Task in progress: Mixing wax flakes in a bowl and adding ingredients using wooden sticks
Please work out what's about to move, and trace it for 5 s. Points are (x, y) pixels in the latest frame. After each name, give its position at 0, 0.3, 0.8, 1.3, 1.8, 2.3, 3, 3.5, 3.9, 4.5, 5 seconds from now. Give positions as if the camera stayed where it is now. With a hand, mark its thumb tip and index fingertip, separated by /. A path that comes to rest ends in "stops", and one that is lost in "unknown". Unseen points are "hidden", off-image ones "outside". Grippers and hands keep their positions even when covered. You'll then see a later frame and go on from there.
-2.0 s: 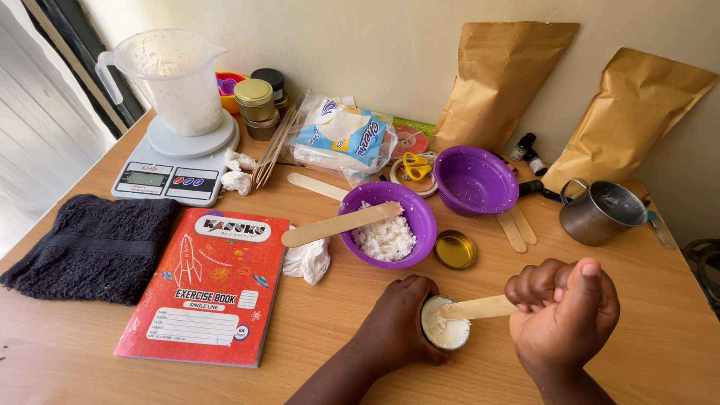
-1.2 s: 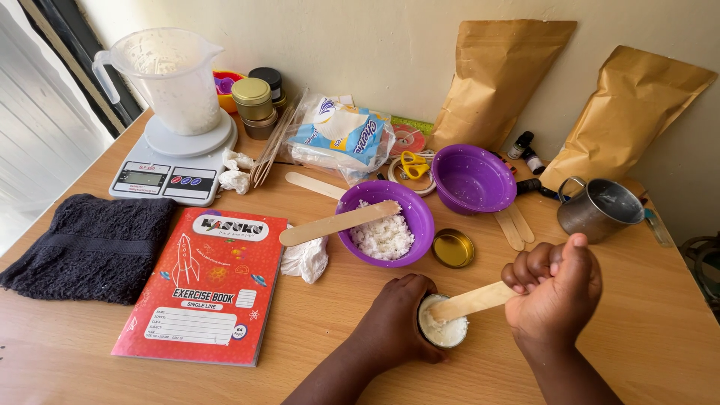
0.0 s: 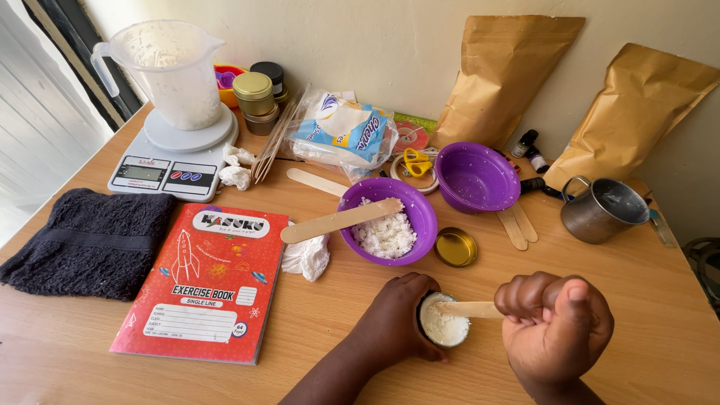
wooden craft stick: (478, 309) (483, 301) (483, 298) (492, 310) (471, 312) (480, 291) (503, 302) (477, 302) (471, 303) (479, 289) (495, 301)
left hand: (442, 365)/(439, 298) (445, 365)/(439, 298) (443, 365)/(439, 299) (437, 358)/(445, 295) (436, 360)/(445, 301) (435, 360)/(445, 298) (441, 359)/(445, 295) (442, 356)/(442, 292) (443, 358)/(442, 293) (443, 359)/(444, 294) (446, 367)/(438, 279)
right hand: (577, 288)/(555, 323) (583, 255)/(562, 296) (574, 235)/(558, 274) (578, 319)/(564, 349) (542, 300)/(528, 337) (551, 219)/(543, 261) (598, 268)/(573, 315) (533, 319)/(524, 345) (529, 271)/(517, 312) (555, 216)/(544, 255) (593, 248)/(578, 294)

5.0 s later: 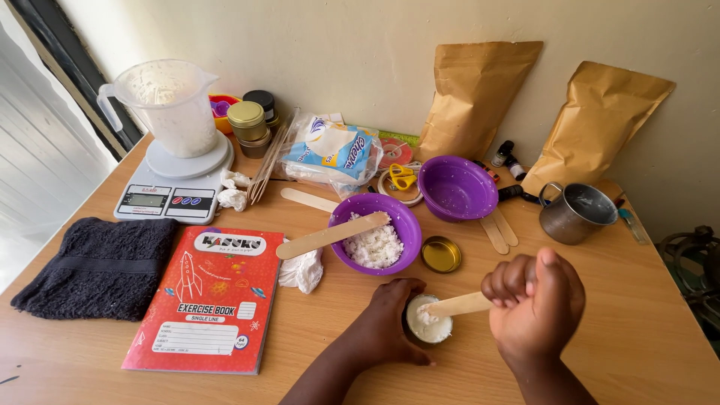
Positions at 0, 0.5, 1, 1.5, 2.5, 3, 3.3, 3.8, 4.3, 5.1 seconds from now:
wooden craft stick: (466, 304) (452, 306) (447, 306) (454, 290) (456, 290) (449, 300) (449, 302) (451, 296) (452, 292) (443, 305)
left hand: (431, 368)/(422, 286) (430, 357)/(427, 301) (426, 352)/(430, 307) (426, 354)/(431, 304) (417, 348)/(428, 287) (423, 353)/(427, 298) (423, 352)/(428, 300) (421, 354)/(429, 297) (422, 353)/(431, 304) (421, 350)/(431, 303)
right hand: (545, 253)/(536, 294) (515, 302)/(512, 336) (499, 285)/(495, 320) (503, 228)/(501, 266) (512, 220)/(514, 253) (509, 280)/(507, 317) (515, 289)/(509, 322) (517, 258)/(507, 296) (518, 233)/(514, 267) (502, 294)/(501, 326)

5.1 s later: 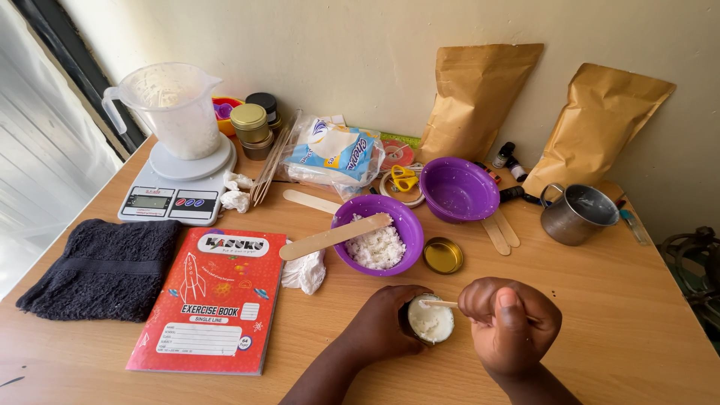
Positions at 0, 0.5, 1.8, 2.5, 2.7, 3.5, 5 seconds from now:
wooden craft stick: (446, 304) (444, 302) (457, 298) (448, 300) (448, 298) (451, 290) (456, 290)
left hand: (423, 350)/(433, 303) (423, 346)/(435, 307) (413, 343)/(420, 296) (426, 351)/(420, 297) (424, 353)/(422, 300) (426, 355)/(426, 302) (419, 345)/(427, 291)
right hand: (505, 293)/(504, 325) (496, 277)/(493, 312) (520, 262)/(515, 303) (505, 286)/(498, 320) (502, 270)/(495, 307) (512, 227)/(512, 257) (526, 265)/(522, 302)

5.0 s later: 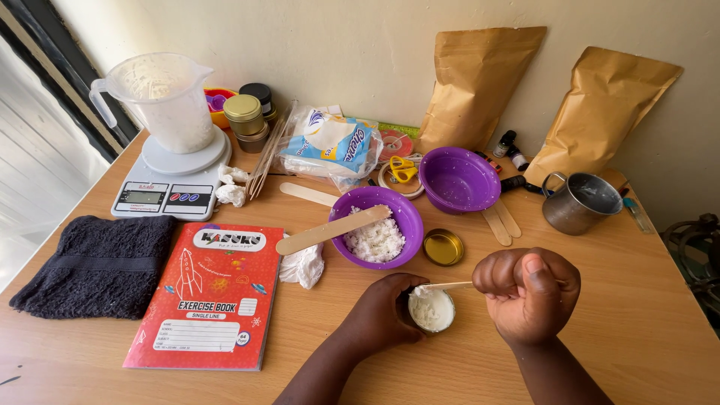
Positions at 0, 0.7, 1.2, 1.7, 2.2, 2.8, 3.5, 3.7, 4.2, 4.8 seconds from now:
wooden craft stick: (456, 285) (457, 288) (456, 288) (455, 295) (461, 281) (446, 296) (451, 287) (453, 287) (450, 277) (449, 268)
left hand: (419, 339)/(427, 285) (418, 336)/(420, 288) (419, 338)/(424, 291) (417, 321)/(424, 279) (435, 341)/(422, 268) (430, 337)/(430, 283) stops
right hand: (529, 258)/(524, 296) (524, 274)/(528, 299) (533, 284)/(528, 306) (518, 296)/(526, 311) (520, 280)/(531, 301) (502, 300)/(506, 314) (505, 291)/(508, 315) (507, 285)/(510, 310) (497, 230)/(500, 263) (483, 195)/(490, 220)

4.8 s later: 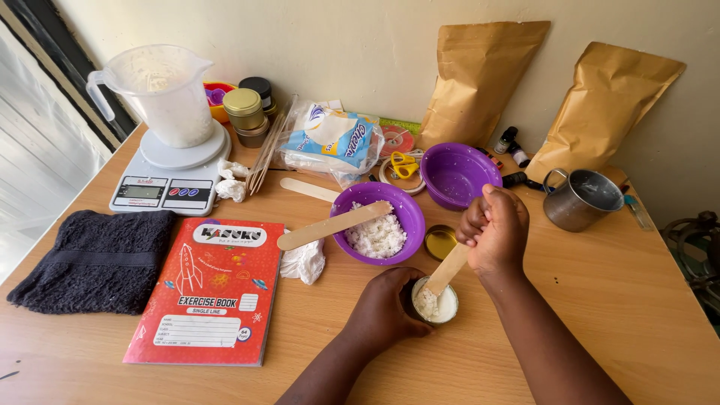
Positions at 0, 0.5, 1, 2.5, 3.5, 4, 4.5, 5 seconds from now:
wooden craft stick: (450, 266) (463, 282) (459, 283) (455, 293) (448, 280) (437, 266) (435, 268) (456, 278)
left hand: (431, 335)/(426, 281) (437, 339)/(420, 277) (428, 332)/(427, 280) (416, 328)/(419, 261) (432, 338)/(422, 284) (429, 340)/(423, 285) (420, 338)/(426, 281) (434, 346)/(417, 282)
right hand: (485, 192)/(493, 218) (535, 252)/(532, 289) (524, 275)/(522, 299) (515, 265)/(520, 290) (502, 253)/(502, 280) (460, 200)/(473, 228) (461, 203)/(474, 222) (497, 220)/(507, 256)

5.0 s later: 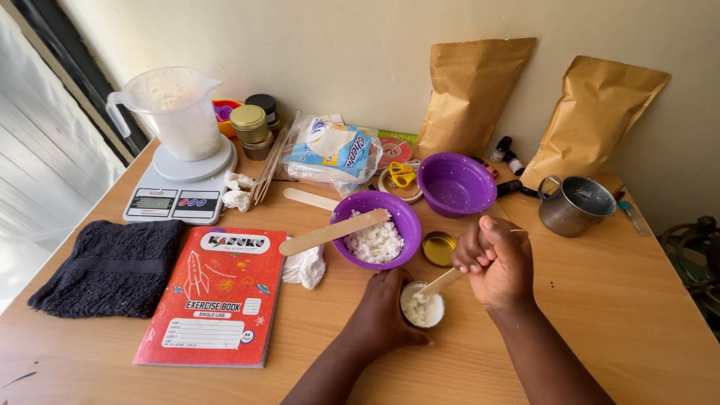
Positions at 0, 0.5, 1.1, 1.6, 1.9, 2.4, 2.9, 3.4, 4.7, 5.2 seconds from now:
wooden craft stick: (446, 279) (440, 279) (435, 277) (430, 270) (425, 268) (441, 278) (434, 276) (429, 275) (426, 279) (423, 283)
left hand: (429, 348)/(413, 286) (426, 338)/(417, 281) (423, 339)/(419, 284) (421, 340)/(420, 285) (422, 340)/(421, 282) (425, 352)/(414, 269) (419, 333)/(415, 283) (419, 340)/(416, 283) unknown
right hand: (483, 223)/(494, 258) (485, 236)/(489, 277) (478, 246)/(482, 279) (459, 215)/(467, 247) (436, 201)/(453, 224) (484, 227)/(496, 259) (473, 249)/(479, 281) (469, 240)/(475, 272) (439, 216)/(455, 249) (436, 221)/(453, 251)

